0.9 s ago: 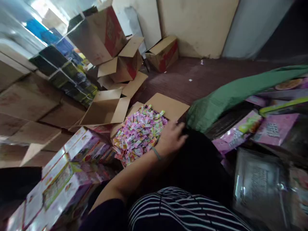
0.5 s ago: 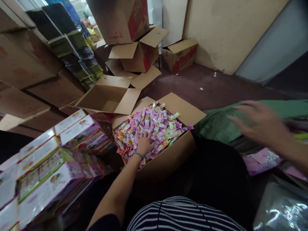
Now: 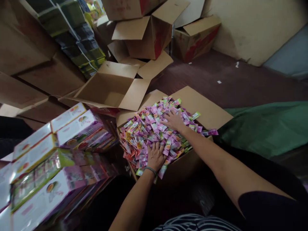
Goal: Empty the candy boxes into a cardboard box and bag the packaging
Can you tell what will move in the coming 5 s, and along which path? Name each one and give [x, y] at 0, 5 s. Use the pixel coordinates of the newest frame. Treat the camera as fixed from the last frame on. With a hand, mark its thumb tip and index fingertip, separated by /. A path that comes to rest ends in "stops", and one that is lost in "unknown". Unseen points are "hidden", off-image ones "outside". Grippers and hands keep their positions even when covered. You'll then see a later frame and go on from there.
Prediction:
left hand: [166, 153]/[164, 147] [153, 157]/[144, 144]
right hand: [161, 122]/[163, 118] [243, 108]/[218, 110]

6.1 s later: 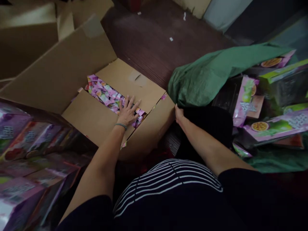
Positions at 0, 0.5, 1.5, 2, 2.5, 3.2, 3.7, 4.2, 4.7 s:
cardboard box of candy: [115, 106] [118, 115] [114, 97] [110, 100] [109, 106] [106, 107] [95, 107] [90, 114] [95, 122]
left hand: [138, 114]/[139, 102] [139, 115]/[138, 102] [129, 125]/[123, 112] [124, 124]/[111, 114] [123, 126]/[111, 116] [118, 117]/[114, 113] [118, 122]/[109, 119] [114, 126]/[113, 127] [124, 137]/[125, 140]

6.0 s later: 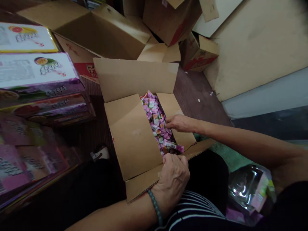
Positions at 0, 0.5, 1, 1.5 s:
cardboard box of candy: [150, 128] [147, 120] [147, 120] [150, 132]
left hand: [176, 165]/[175, 166] [175, 153]/[170, 151] [153, 131]/[149, 118] [147, 136]/[151, 134]
right hand: [170, 126]/[168, 131] [165, 132]/[162, 134] [147, 67]/[149, 57] [159, 111]/[155, 108]

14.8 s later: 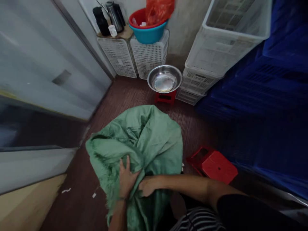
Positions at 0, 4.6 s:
green woven sack: [140, 157] [139, 141]
left hand: [144, 168]/[132, 156] [133, 143]/[132, 142]
right hand: [140, 188]/[143, 187] [137, 137]/[136, 133]

